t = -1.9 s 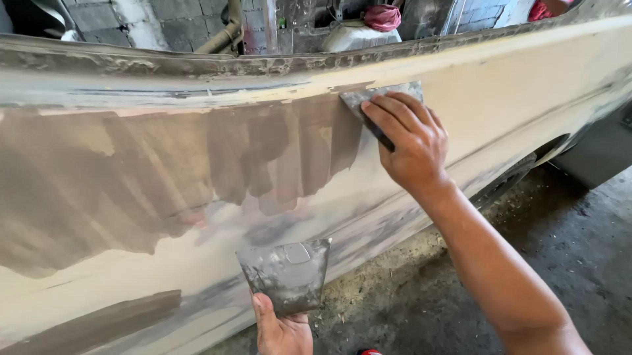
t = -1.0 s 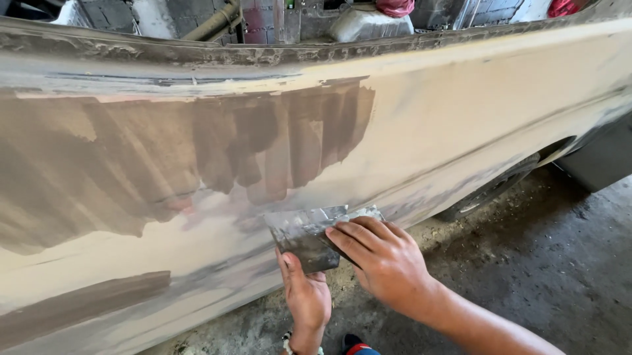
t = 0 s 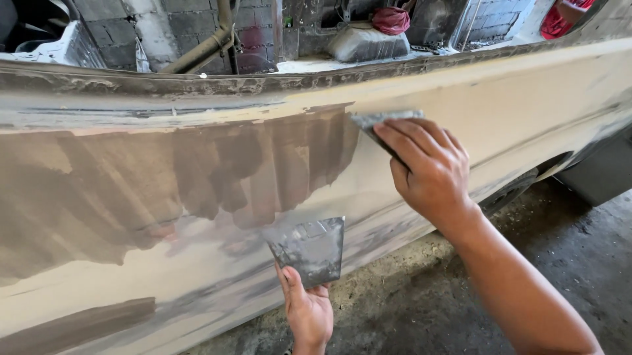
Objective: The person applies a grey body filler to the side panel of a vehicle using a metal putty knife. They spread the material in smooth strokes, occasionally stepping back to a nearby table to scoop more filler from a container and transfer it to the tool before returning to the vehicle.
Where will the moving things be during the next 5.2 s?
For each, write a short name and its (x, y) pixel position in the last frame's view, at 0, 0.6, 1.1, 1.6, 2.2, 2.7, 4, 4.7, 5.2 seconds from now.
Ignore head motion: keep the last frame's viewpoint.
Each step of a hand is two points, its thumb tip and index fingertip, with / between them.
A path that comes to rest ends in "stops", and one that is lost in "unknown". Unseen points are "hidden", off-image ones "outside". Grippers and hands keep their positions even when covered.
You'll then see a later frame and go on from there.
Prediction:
metal putty knife with black grip: (389, 134) (397, 108) (373, 175) (386, 110) (370, 158) (356, 229) (440, 102) (408, 153) (447, 114)
metal putty knife with grey filler patch: (307, 252) (312, 252) (311, 254) (305, 257) (304, 258) (310, 248) (329, 251) (333, 248) (336, 245)
left hand: (283, 269)/(281, 245) (288, 273)/(283, 252) (286, 271)/(282, 248) (282, 276)/(276, 255) (277, 275)/(276, 253) (289, 264)/(289, 238) (308, 271)/(299, 248) (312, 266)/(303, 242) (315, 263)/(308, 241)
right hand: (394, 142)/(380, 128) (386, 119)/(375, 101) (364, 185)/(360, 171) (378, 119)/(368, 103) (352, 170)/(353, 156) (360, 241)/(343, 223) (433, 110)/(424, 96) (391, 167)/(392, 151) (439, 124)/(434, 110)

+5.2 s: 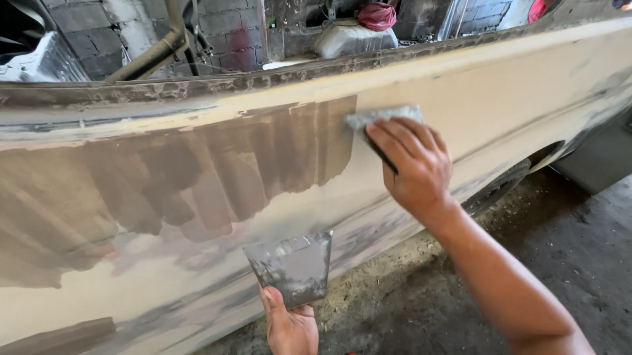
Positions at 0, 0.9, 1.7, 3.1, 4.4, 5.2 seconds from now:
metal putty knife with black grip: (385, 130) (362, 207) (351, 151) (347, 239) (372, 135) (389, 156)
metal putty knife with grey filler patch: (292, 269) (298, 270) (300, 272) (312, 256) (316, 257) (310, 271)
left hand: (265, 291)/(266, 265) (270, 292)/(271, 262) (277, 292)/(274, 268) (297, 274)/(299, 247) (291, 279)/(288, 256) (286, 291)/(281, 267)
right hand: (379, 141)/(370, 128) (363, 219)/(351, 202) (351, 165)/(331, 146) (354, 266)/(329, 241) (359, 150)/(349, 131) (381, 164)/(375, 154)

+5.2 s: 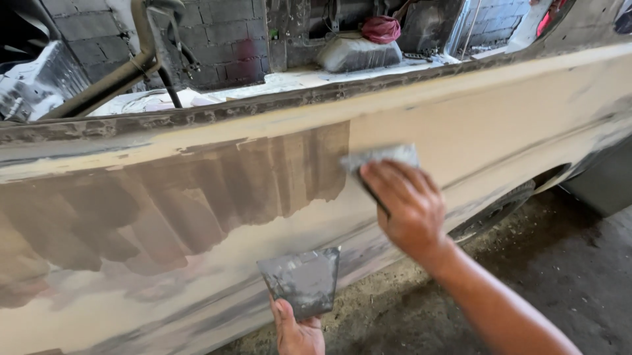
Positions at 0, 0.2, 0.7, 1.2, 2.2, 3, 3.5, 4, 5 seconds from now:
metal putty knife with black grip: (381, 171) (381, 136) (373, 164) (370, 203) (376, 239) (374, 258) (408, 195) (406, 145) (370, 147)
metal putty knife with grey filler patch: (303, 282) (309, 280) (306, 282) (299, 283) (312, 286) (334, 255) (347, 259) (347, 262) (304, 270)
left hand: (278, 302)/(275, 277) (282, 298)/(281, 269) (278, 303)/(276, 275) (272, 302)/(269, 275) (287, 299)/(288, 273) (319, 276)/(322, 249) (322, 275)/(322, 250) (321, 278)/(317, 254) (276, 291)/(277, 261)
right hand: (372, 178)/(367, 168) (380, 149)/(364, 133) (355, 183)/(351, 165) (369, 216)/(357, 206) (384, 260)/(367, 233) (370, 283)/(355, 254) (409, 208)/(393, 197) (402, 162)/(386, 140) (369, 165)/(350, 141)

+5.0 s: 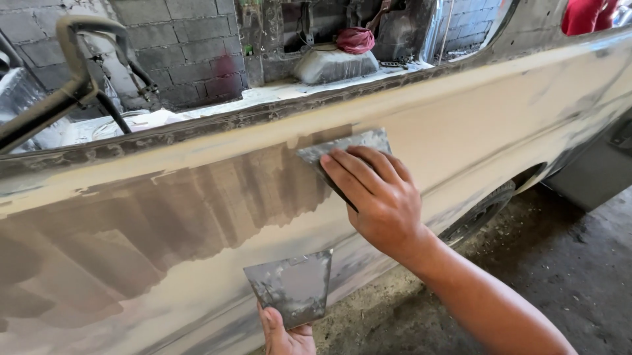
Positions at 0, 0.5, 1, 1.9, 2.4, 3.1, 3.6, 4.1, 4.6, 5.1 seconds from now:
metal putty knife with black grip: (346, 161) (324, 157) (330, 165) (351, 194) (349, 192) (396, 237) (410, 247) (387, 257) (380, 273) (374, 151)
metal putty knife with grey filler patch: (292, 287) (292, 289) (289, 289) (286, 302) (294, 295) (322, 276) (339, 273) (351, 273) (344, 267) (326, 272)
left hand: (265, 310)/(264, 280) (264, 311)/(265, 281) (260, 313)/(260, 281) (258, 325)/(258, 292) (266, 322)/(263, 288) (299, 297)/(295, 272) (319, 289)/(317, 265) (335, 289)/(331, 264) (324, 282)/(322, 257) (304, 286)/(300, 266)
right hand: (346, 177)/(326, 155) (322, 178)/(301, 153) (328, 183)/(312, 163) (344, 208)/(336, 195) (332, 210)/(329, 193) (404, 245)/(398, 228) (426, 247)/(427, 224) (400, 273)/(390, 255) (390, 281)/(372, 273) (371, 167)/(356, 158)

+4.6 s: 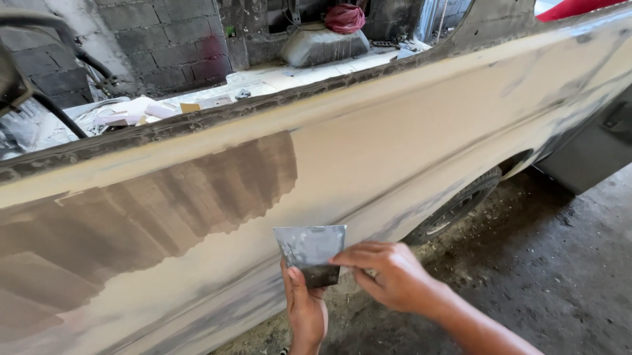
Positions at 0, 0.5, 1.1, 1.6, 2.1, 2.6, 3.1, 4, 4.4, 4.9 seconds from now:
metal putty knife with black grip: (344, 260) (328, 133) (316, 133) (319, 195) (298, 135) (322, 192) (342, 144) (324, 193) (341, 232) (337, 252)
metal putty knife with grey filler patch: (312, 254) (295, 259) (290, 261) (279, 265) (281, 263) (279, 266) (287, 265) (280, 260) (287, 252) (310, 256)
left hand: (289, 269)/(292, 244) (270, 274)/(271, 253) (261, 275)/(264, 254) (250, 278)/(255, 256) (252, 279)/(254, 258) (250, 281)/(257, 259) (257, 280)/(260, 259) (253, 272)/(256, 250) (267, 272)/(264, 251) (310, 271)/(308, 243)
right hand: (354, 269)/(335, 261) (327, 151)/(308, 141) (304, 153)/(292, 133) (320, 211)/(301, 195) (287, 157)/(269, 138) (323, 209)/(305, 199) (325, 162)/(321, 147) (318, 206)/(305, 191) (346, 229)/(343, 220) (338, 239)/(333, 229)

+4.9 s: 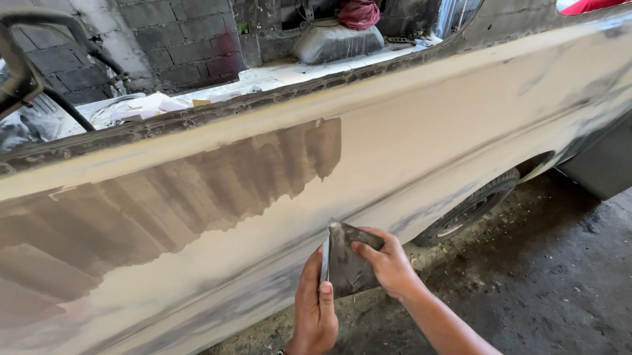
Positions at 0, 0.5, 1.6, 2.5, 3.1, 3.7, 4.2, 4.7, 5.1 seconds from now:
metal putty knife with black grip: (353, 257) (351, 245) (369, 130) (367, 131) (341, 129) (345, 200) (343, 136) (349, 178) (370, 122)
metal putty knife with grey filler patch: (325, 262) (323, 267) (317, 270) (310, 268) (312, 270) (308, 268) (304, 273) stops
left hand: (325, 278)/(323, 247) (327, 279)/(318, 254) (296, 279)/(301, 260) (289, 276)/(291, 256) (287, 276)/(289, 259) (281, 277)/(282, 262) (277, 279)/(283, 262) stops
right hand: (355, 244)/(349, 234) (356, 237)/(350, 231) (356, 150)/(346, 132) (361, 151)/(350, 136) (339, 153)/(317, 129) (339, 216)/(328, 201) (345, 161)/(319, 133) (351, 192)/(333, 181) (366, 143)/(347, 121)

